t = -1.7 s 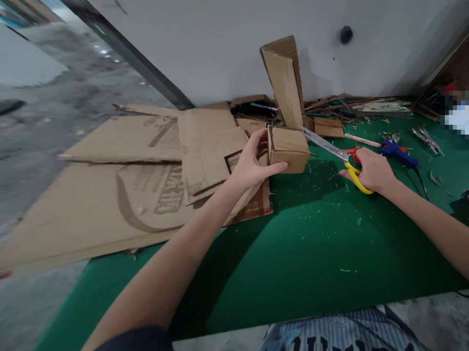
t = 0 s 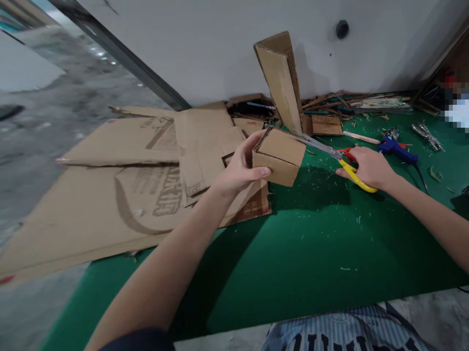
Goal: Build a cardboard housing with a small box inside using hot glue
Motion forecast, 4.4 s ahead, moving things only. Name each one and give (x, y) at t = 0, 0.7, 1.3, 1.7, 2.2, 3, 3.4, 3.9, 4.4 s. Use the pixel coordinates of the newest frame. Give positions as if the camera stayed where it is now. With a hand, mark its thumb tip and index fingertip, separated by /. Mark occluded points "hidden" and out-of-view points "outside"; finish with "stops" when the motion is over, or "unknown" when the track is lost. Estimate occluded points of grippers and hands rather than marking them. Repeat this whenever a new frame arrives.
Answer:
small cardboard box: (279, 157) (281, 159) (284, 159) (284, 155) (289, 158) (290, 159) (258, 130) (206, 96) (272, 151)
red and yellow scissors: (339, 157) (339, 157) (338, 158) (345, 153) (342, 155) (347, 152) (353, 135) (317, 173) (311, 167)
left hand: (269, 174)/(271, 132) (271, 178)/(273, 134) (273, 180)/(274, 135) (277, 178)/(273, 133) (279, 186)/(279, 133) (281, 184)/(278, 139) (255, 151)/(234, 110) (184, 111)/(218, 100) (247, 156)/(269, 141)
right hand: (333, 171)/(348, 164) (333, 171)/(348, 165) (332, 170)/(354, 171) (335, 166)/(353, 167) (334, 169)/(348, 164) (334, 161)/(359, 165) (344, 146)/(359, 161) (328, 184)/(333, 179) (308, 156)/(314, 142)

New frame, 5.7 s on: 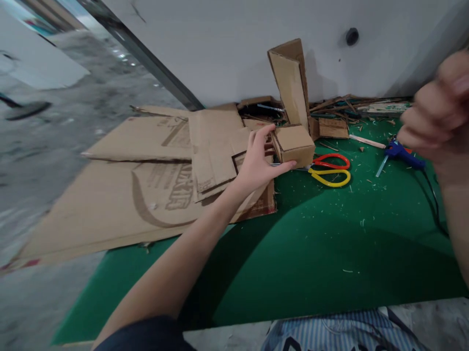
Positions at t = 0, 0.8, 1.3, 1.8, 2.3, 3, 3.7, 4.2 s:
small cardboard box: (294, 146) (264, 121) (262, 121) (309, 164) (314, 164) (309, 162) (301, 155) (289, 143)
red and yellow scissors: (317, 170) (315, 173) (319, 158) (337, 165) stops
left hand: (294, 165)/(275, 126) (233, 114)/(274, 124) (232, 117)/(274, 126) (303, 193)/(300, 142) (260, 132)/(256, 131) (309, 177)/(290, 131) (292, 157)/(286, 135) (282, 146)/(270, 127)
right hand: (460, 64)/(421, 105) (334, 180)/(322, 164) (339, 164)/(334, 156) (320, 184)/(314, 133) (325, 189)/(317, 143) (307, 188)/(306, 143) (320, 170)/(310, 144) (312, 210)/(310, 218)

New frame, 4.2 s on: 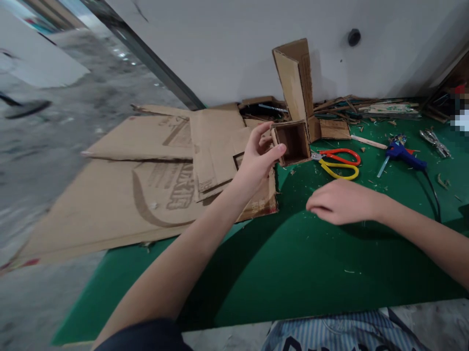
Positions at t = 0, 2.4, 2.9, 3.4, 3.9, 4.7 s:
small cardboard box: (291, 142) (296, 179) stops
red and yellow scissors: (324, 160) (325, 156) (328, 147) (355, 117) (346, 111) (349, 117)
tall folded cardboard housing: (295, 84) (301, 18) (293, 59) (287, 93) (297, 110) (301, 109)
left hand: (284, 146)/(273, 126) (315, 98)/outside unknown
right hand: (314, 210)/(312, 218) (348, 161)/(329, 152) (354, 154)/(335, 143) (372, 132)/(363, 113) (362, 115)/(354, 107) (328, 128)/(333, 115)

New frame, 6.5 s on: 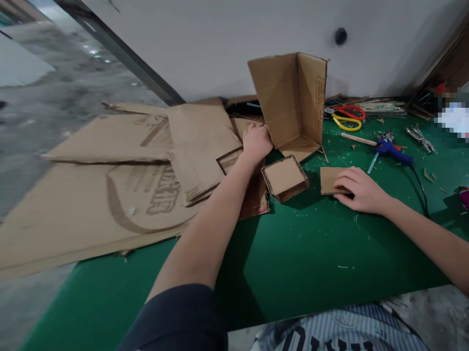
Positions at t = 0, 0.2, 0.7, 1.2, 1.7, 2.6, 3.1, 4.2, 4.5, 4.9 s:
metal screw: hidden hidden hidden hidden (271, 145) (290, 149) (298, 151) (309, 134) stops
right hand: (334, 195)/(335, 191) (333, 197)/(333, 191) (334, 190)/(330, 189) (334, 194)/(329, 191) (330, 200)/(329, 194) (332, 197)/(329, 193) (302, 174)/(299, 152) (317, 97)/(305, 140) (317, 94)/(302, 141) (313, 96)/(307, 141)

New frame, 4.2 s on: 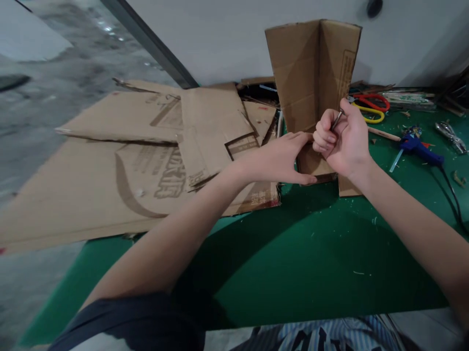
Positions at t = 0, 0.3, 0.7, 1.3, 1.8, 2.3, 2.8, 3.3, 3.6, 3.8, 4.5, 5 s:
metal screw: (336, 120) (336, 118) (338, 119) (326, 127) hidden hidden hidden hidden hidden hidden hidden hidden
left hand: (318, 181)/(314, 151) (320, 176)/(317, 147) (330, 179)/(326, 145) (331, 179)/(328, 146) (332, 176)/(326, 148) (332, 177)/(327, 147) (333, 179)/(325, 152) (332, 179)/(327, 154) (333, 179)/(328, 152) (334, 180)/(329, 148) (334, 180)/(328, 151) (334, 180)/(327, 153)
right hand: (352, 74)/(331, 128) (353, 70)/(327, 129) (348, 71)/(331, 129) (325, 79)/(321, 136) (311, 90)/(320, 139) (308, 104)/(318, 145) (312, 94)/(327, 137) (314, 89)/(329, 133) (282, 114)/(315, 135) unknown

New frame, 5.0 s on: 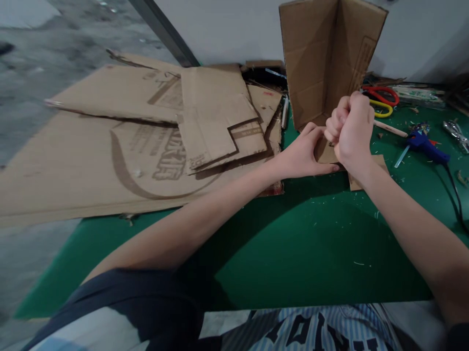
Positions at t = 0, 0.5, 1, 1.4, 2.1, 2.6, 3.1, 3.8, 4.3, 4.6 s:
small cardboard box: (327, 152) (327, 152) (327, 152) (329, 154) (319, 142) stops
small flat cardboard rectangle: (366, 175) (366, 175) (366, 175) (366, 175) (366, 175) (360, 187) (351, 187) (350, 186) (349, 185) (345, 182)
metal screw: hidden hidden (358, 100) hidden hidden hidden (362, 180) hidden hidden hidden
left hand: (339, 172)/(333, 144) (338, 169)/(338, 138) (336, 175)/(334, 129) (332, 172)/(334, 145) (322, 168)/(323, 117) (343, 203)/(332, 179) (346, 206)/(339, 171) (344, 202)/(339, 168) (348, 198)/(341, 165) (345, 185)/(338, 174)
right hand: (347, 73)/(345, 118) (308, 99)/(322, 127) (349, 47)/(351, 114) (326, 161)/(336, 152) (350, 171)/(349, 152) (381, 134)/(380, 159) (373, 134)/(383, 171) (370, 132)/(379, 169) (366, 135)/(370, 173) (378, 146)/(379, 183)

